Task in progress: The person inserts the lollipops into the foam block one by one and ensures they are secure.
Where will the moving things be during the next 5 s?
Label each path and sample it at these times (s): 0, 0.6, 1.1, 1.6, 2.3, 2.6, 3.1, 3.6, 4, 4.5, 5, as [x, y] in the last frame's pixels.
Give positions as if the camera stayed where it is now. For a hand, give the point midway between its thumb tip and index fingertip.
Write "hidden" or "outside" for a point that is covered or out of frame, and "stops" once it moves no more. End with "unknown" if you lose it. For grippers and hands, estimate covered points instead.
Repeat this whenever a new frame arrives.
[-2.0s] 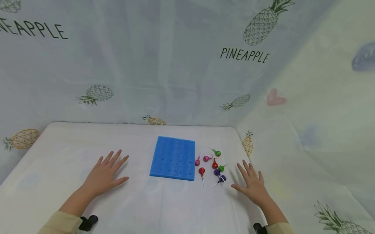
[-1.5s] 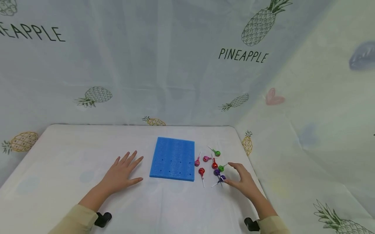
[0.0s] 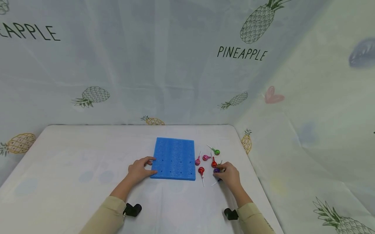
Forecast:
purple lollipop: [216, 171] [213, 168] [202, 163] [187, 157] [176, 152] [171, 151] [166, 152] [165, 154] stops
right hand: [216, 174] [212, 171] [201, 165] [187, 159] [176, 154] [171, 153] [166, 155] [164, 155] stops

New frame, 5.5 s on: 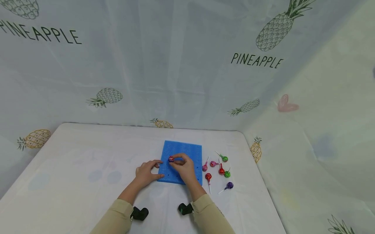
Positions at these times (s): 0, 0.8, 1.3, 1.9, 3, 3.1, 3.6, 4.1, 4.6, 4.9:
purple lollipop: [230, 185] [230, 185] [230, 185] hidden [230, 185] [230, 185] [229, 185] [225, 184] [222, 182] [217, 173]
right hand: [171, 162] [188, 170] [205, 177] [224, 181] [229, 187] [229, 187] [230, 188] [227, 188] [225, 186] [219, 176]

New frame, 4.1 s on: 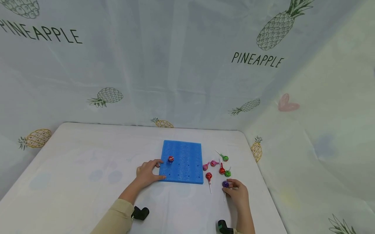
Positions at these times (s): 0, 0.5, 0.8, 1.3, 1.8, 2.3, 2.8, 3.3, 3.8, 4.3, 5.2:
purple lollipop: [226, 184] [223, 181] [218, 172] [207, 168] [190, 167] [182, 165] [175, 166] [174, 166] [172, 167] stops
right hand: [227, 187] [225, 185] [220, 176] [208, 171] [189, 170] [180, 168] [174, 169] [172, 169] [171, 170] stops

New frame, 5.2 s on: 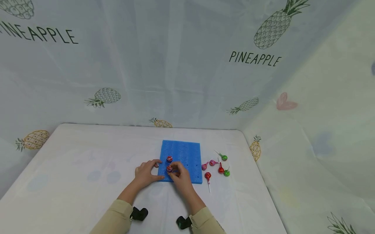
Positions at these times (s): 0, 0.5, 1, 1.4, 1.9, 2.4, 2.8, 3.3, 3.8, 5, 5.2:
red lollipop: [207, 175] [207, 175] [207, 175] [207, 175] [208, 175] [208, 175] [208, 174] [203, 167] [194, 160] [182, 156] [181, 156]
right hand: [168, 172] [181, 171] [201, 172] [209, 175] [209, 178] [208, 177] [208, 176] [203, 168] [195, 162] [180, 157] [179, 157]

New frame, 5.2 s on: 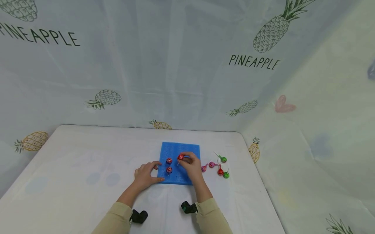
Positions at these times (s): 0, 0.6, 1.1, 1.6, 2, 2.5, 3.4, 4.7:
right hand: [179, 159] [179, 160] [178, 161] [178, 163] [178, 163] [191, 165] [218, 175] [222, 175]

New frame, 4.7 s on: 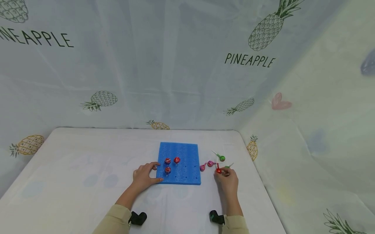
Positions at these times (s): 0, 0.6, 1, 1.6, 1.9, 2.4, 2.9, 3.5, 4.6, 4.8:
red lollipop: [219, 171] [206, 168] [198, 168] [189, 167] [186, 168] [183, 168] [181, 168] [178, 169] stops
right hand: [220, 174] [206, 171] [199, 170] [189, 170] [185, 171] [182, 170] [179, 171] [177, 171] [175, 173] [175, 173]

